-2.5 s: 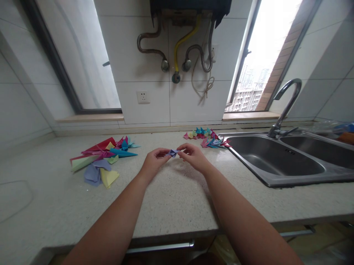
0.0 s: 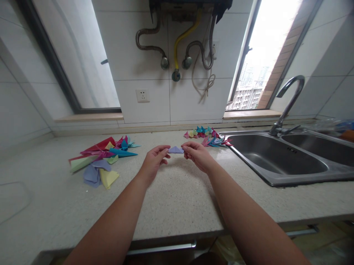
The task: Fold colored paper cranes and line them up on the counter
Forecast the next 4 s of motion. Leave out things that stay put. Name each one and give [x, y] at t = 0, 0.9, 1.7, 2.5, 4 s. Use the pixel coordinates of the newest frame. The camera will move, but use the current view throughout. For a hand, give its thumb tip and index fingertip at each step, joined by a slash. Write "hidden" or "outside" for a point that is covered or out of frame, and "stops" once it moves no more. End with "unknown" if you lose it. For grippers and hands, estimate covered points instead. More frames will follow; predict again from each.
left hand: [169, 150]/[170, 147] [168, 150]/[166, 141] [169, 151]/[168, 148] [174, 156]/[174, 153] [169, 151]/[170, 154]
right hand: [184, 147]/[182, 148] [182, 149]/[182, 149] [184, 148]/[183, 146] [180, 153]/[180, 155] [173, 164]/[174, 151]

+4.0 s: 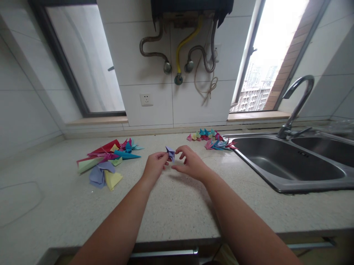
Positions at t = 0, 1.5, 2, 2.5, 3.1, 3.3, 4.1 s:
small lavender paper crane: [171, 154] [175, 155] [179, 137] [192, 131] [194, 133] [193, 132] [190, 136]
left hand: [170, 154]/[172, 158] [173, 157]/[172, 163] [177, 135]/[176, 141] [192, 130]/[191, 133] [194, 134]/[192, 136] [193, 134]/[192, 136] [192, 132]/[189, 139]
right hand: [174, 167]/[175, 155] [176, 164]/[177, 151] [181, 160]/[180, 158] [182, 160]/[180, 160] stops

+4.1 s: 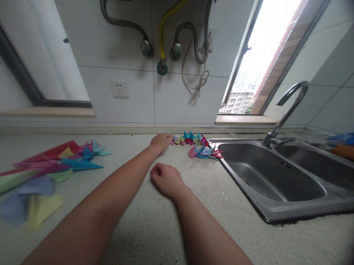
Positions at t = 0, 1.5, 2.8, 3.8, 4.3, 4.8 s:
left hand: [173, 135]/[170, 143] [140, 195]/[144, 195] [139, 197]/[144, 195] [94, 165]/[100, 159] [49, 164]/[52, 157] [47, 166]/[53, 161]
right hand: [155, 173]/[154, 175] [150, 176]/[149, 180] stops

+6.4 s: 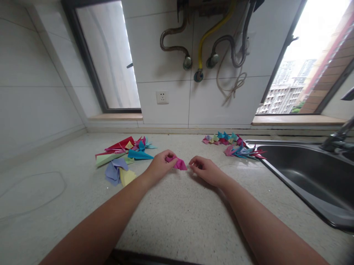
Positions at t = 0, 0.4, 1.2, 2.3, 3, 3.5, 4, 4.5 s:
bright pink paper crane: [177, 163] [179, 164] [183, 160] [182, 161] [184, 163] [184, 159] [186, 158] [181, 154]
left hand: [177, 159]/[176, 159] [181, 160]/[177, 159] [188, 168]/[189, 162] [186, 170]/[181, 158] [185, 166]/[182, 164] [183, 162]/[180, 158] [186, 166]/[185, 154] [183, 160]/[183, 154]
right hand: [192, 167]/[190, 167] [185, 173]/[184, 161] [191, 161]/[188, 160] [187, 165]/[187, 163] [185, 168]/[189, 164] [188, 163]/[189, 162] [190, 159]/[191, 158] [198, 153]/[197, 154]

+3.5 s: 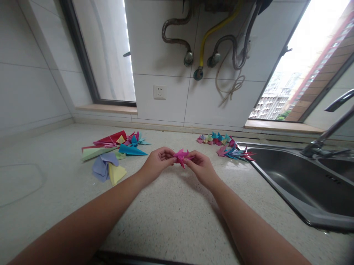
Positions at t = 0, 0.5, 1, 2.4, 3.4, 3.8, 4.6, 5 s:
bright pink paper crane: [181, 157] [182, 156] [177, 151] [176, 152] [188, 158] [191, 158] [187, 161] [184, 159]
left hand: [178, 160]/[175, 156] [181, 164]/[181, 152] [178, 158]/[178, 151] [179, 159]/[175, 150] [182, 165]/[182, 160] [182, 166]/[185, 165] [184, 170]/[183, 167] [181, 163]/[180, 162]
right hand: [183, 161]/[184, 160] [185, 157]/[186, 156] [193, 151]/[192, 152] [195, 153]/[194, 150] [189, 157]/[188, 158] stops

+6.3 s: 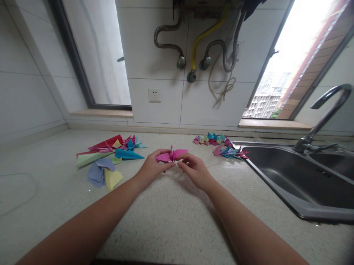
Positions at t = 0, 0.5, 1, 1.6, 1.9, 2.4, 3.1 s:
bright pink paper crane: [172, 156] [172, 158] [181, 153] [206, 152] [208, 151] [209, 151] [218, 152]
left hand: [176, 163]/[172, 152] [176, 164]/[173, 153] [185, 160]/[181, 157] [208, 157]/[202, 154] [210, 156]/[204, 152] [209, 157]/[204, 152] [220, 158]/[213, 152]
right hand: [178, 163]/[176, 159] [178, 165]/[175, 161] [219, 144]/[216, 142] [247, 151]/[248, 147] [245, 153]/[244, 151] stops

